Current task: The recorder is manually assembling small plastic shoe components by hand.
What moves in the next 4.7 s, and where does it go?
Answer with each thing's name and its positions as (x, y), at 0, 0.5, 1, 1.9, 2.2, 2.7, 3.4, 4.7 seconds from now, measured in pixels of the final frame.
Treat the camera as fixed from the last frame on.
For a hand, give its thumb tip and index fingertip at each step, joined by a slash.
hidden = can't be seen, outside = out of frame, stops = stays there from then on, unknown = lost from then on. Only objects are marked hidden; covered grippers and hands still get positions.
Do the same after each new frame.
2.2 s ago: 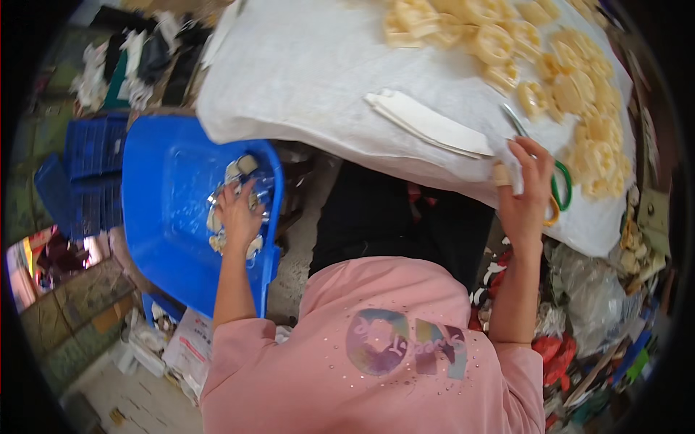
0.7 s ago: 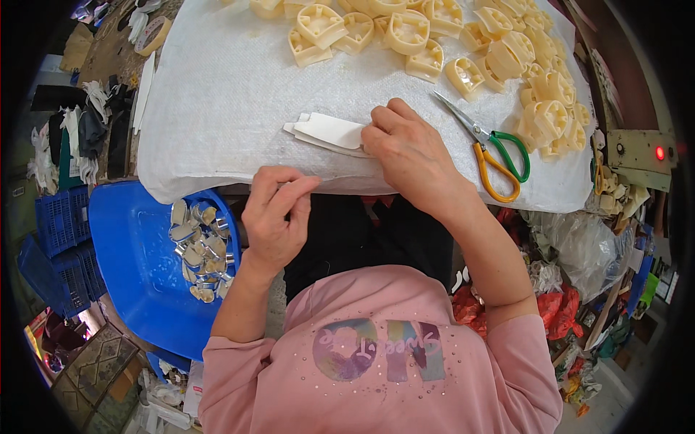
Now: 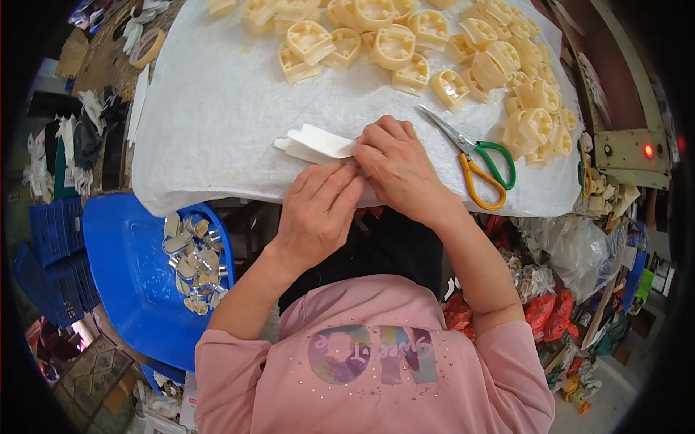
white-backed silver strip: (339, 144) (374, 138) (493, 108) (315, 137) (317, 140) (328, 154) (361, 188) (380, 193)
cream plastic heel block: (393, 48) (393, 48) (393, 48) (404, 47) (442, 80) (423, 114) (432, 225) (417, 213)
left hand: (347, 197)/(358, 177) (351, 200)/(362, 172) (348, 192)/(359, 164) (292, 132)/(322, 114) (286, 137)/(323, 122) (298, 150)/(334, 138) (367, 189)/(400, 166) (356, 199)/(370, 180)
right hand: (365, 171)/(368, 163) (395, 146)/(391, 132) (493, 137)/(505, 123) (390, 65)/(407, 41) (451, 98)/(444, 63) (425, 133)/(434, 102) (422, 223)/(454, 216) (424, 225)/(424, 216)

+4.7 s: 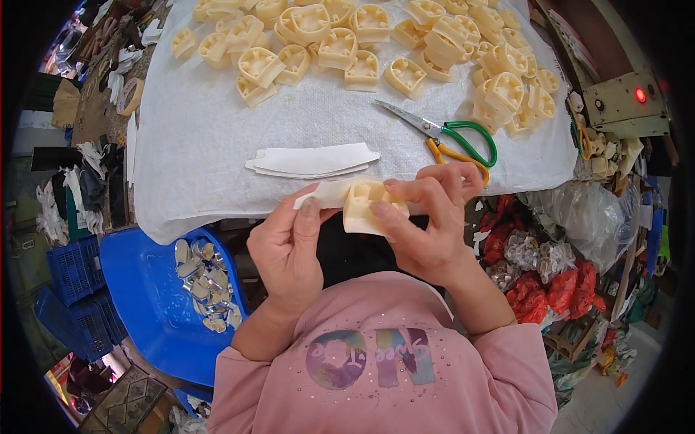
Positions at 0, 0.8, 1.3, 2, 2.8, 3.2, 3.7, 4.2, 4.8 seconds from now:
white-backed silver strip: (339, 193) (361, 192) (358, 211) (365, 214) (373, 223) (370, 220) (388, 175) (411, 209) (395, 206)
cream plastic heel block: (372, 207) (377, 194) (374, 210) (377, 214) (387, 230) (386, 220) (356, 197) (385, 226) (387, 222)
left hand: (305, 203)/(323, 183) (364, 223)/(354, 181) (350, 207)/(389, 189) (369, 200)/(387, 191) (383, 220)/(369, 217) (392, 236)/(375, 219) (341, 220)/(345, 218) (371, 247)/(374, 244) (377, 244)/(377, 249)
right hand: (389, 217)/(375, 208) (386, 214)/(372, 198) (386, 232)/(373, 212) (397, 223)/(379, 209) (406, 239)/(387, 221) (405, 229)/(391, 211) (385, 265)/(381, 216) (439, 212)/(418, 203) (418, 232)/(403, 209)

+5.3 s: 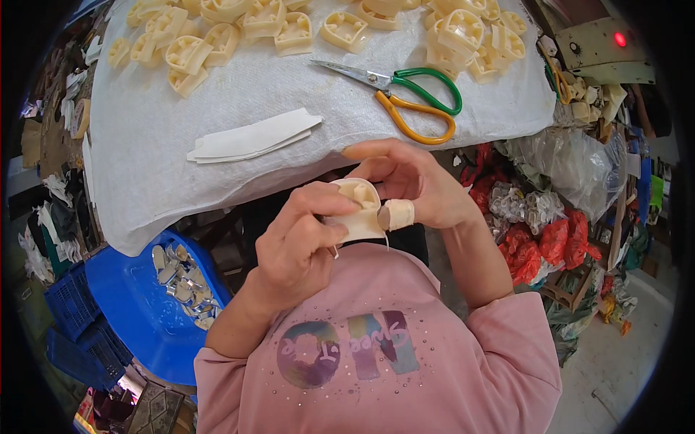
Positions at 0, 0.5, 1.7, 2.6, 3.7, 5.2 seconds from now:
white-backed silver strip: (358, 182) (345, 174) (348, 172) (322, 161) (323, 181) (279, 164)
cream plastic heel block: (353, 212) (331, 184) (332, 181) (326, 192) (336, 206) (303, 172)
left hand: (339, 228)/(337, 233) (325, 202)/(314, 198) (328, 189)/(316, 188) (314, 185)/(326, 139) (302, 169)/(315, 131) (238, 163)/(284, 118)
right hand: (372, 216)/(346, 154) (355, 174)/(327, 127) (415, 127)/(387, 90) (327, 214)/(337, 134) (322, 174)/(307, 170) (350, 158)/(330, 122)

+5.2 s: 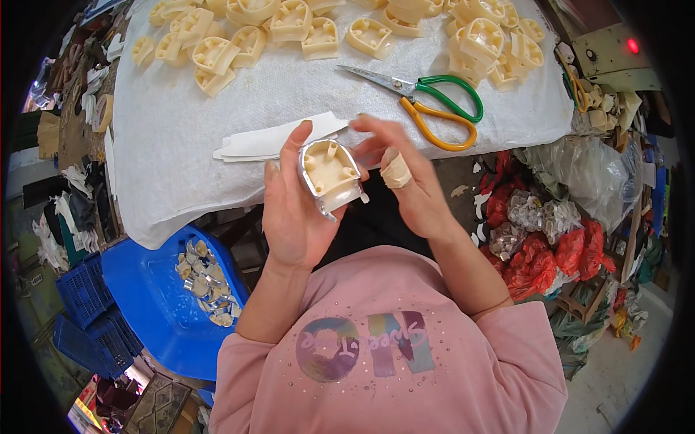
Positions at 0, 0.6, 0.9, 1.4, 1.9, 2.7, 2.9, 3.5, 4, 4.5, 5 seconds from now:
scissors with green and yellow handles: (410, 91) (410, 91) (410, 91) (410, 91) (410, 91) (410, 91) (410, 91) (409, 91) (438, 189) (410, 216) (406, 215)
white-backed silver strip: (307, 165) (349, 207) (352, 224) (362, 159) (363, 144) (371, 135) (364, 157) (307, 203) (318, 198) (322, 200) (326, 201)
cream plastic heel block: (330, 174) (353, 180) (365, 198) (363, 189) (354, 175) (356, 163) (349, 169) (315, 179) (322, 174) (329, 176) (335, 177)
left hand: (268, 162)/(312, 121) (358, 201)/(339, 145) (364, 213)/(362, 158) (377, 201)/(344, 164) (372, 182)/(334, 152) (369, 178)/(331, 131) (367, 184)/(337, 138) (310, 213)/(308, 139) (336, 204)/(317, 144) (344, 202)/(318, 147) (352, 204)/(323, 148)
right hand: (376, 162)/(357, 126) (387, 144)/(375, 143) (371, 172)/(373, 169) (379, 159)/(361, 161) (372, 163)/(356, 133) (391, 150)/(367, 127) (380, 167)/(370, 126) (447, 122)/(428, 87) (429, 218)/(427, 163) (415, 253)/(401, 223) (409, 251)/(396, 225)

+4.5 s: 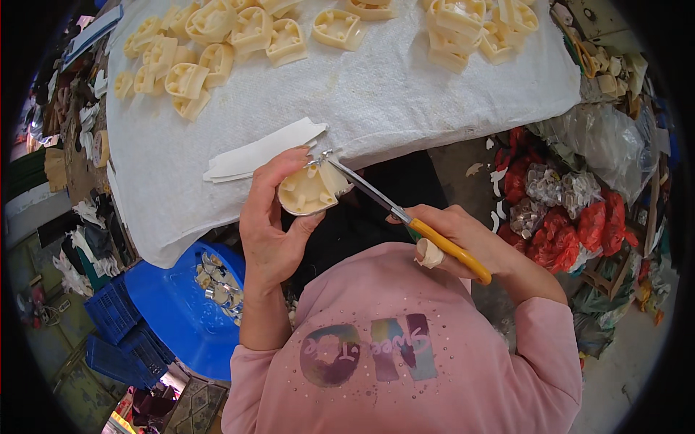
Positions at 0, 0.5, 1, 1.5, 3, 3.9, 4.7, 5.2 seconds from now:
scissors with green and yellow handles: (405, 217) (401, 216) (416, 221) (439, 202) (516, 112) (485, 99) (459, 56) (445, 33)
white-backed silver strip: (307, 213) (311, 213) (304, 210) (309, 213) (361, 153) (360, 132) (358, 133) (373, 130)
cream plastic heel block: (312, 187) (317, 187) (309, 184) (313, 187) (366, 128) (371, 112) (364, 113) (376, 110)
left hand: (330, 212)/(296, 159) (338, 214)/(302, 159) (329, 214)/(297, 156) (325, 219)/(309, 154) (368, 160)/(359, 98) (355, 138)/(370, 89) (357, 136)/(368, 85) (363, 134)/(373, 86)
right hand: (414, 256)/(397, 224) (409, 253)/(393, 226) (421, 252)/(407, 217) (464, 222)/(445, 180) (513, 142)/(493, 96) (485, 114)/(477, 69) (445, 65)/(439, 38) (436, 48)/(425, 20)

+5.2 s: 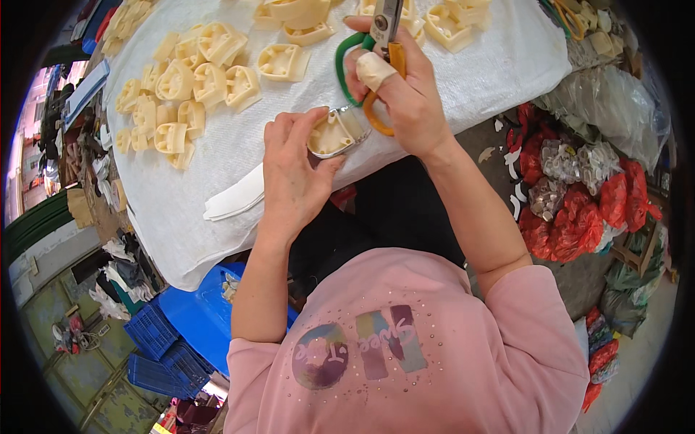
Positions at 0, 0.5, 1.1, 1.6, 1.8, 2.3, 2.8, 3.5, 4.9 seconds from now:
scissors with green and yellow handles: (382, 35) (437, 55) (452, 78) (360, 86) (347, 89) stops
white-backed silver strip: (335, 153) (335, 150) (314, 177) (237, 252) (228, 280) hidden hidden hidden hidden
cream plastic heel block: (335, 132) (333, 131) (308, 158) (230, 250) (225, 283) hidden hidden hidden hidden
white-backed silver strip: (238, 192) (238, 192) (238, 192) (238, 192) (238, 192) (238, 192) (231, 177) (224, 201) (226, 210)
cream plastic heel block: (283, 62) (283, 62) (283, 62) (283, 62) (283, 62) (283, 62) (283, 62) (283, 62) (315, 147)
left hand: (329, 157)/(324, 111) (330, 158)/(323, 110) (316, 179)/(287, 137) (249, 266)/(218, 234) (237, 284)/(214, 283) (230, 295)/(211, 291) (251, 229)/(239, 216) (208, 210)/(230, 172) (207, 225)/(219, 191)
right hand: (361, 62)/(347, 33) (410, 84)/(388, 33) (425, 110)/(415, 56) (376, 117)/(350, 78) (367, 111)/(345, 82) (256, 200)/(240, 191) (255, 175)/(246, 173) (267, 114)/(249, 83) (320, 150)/(298, 128)

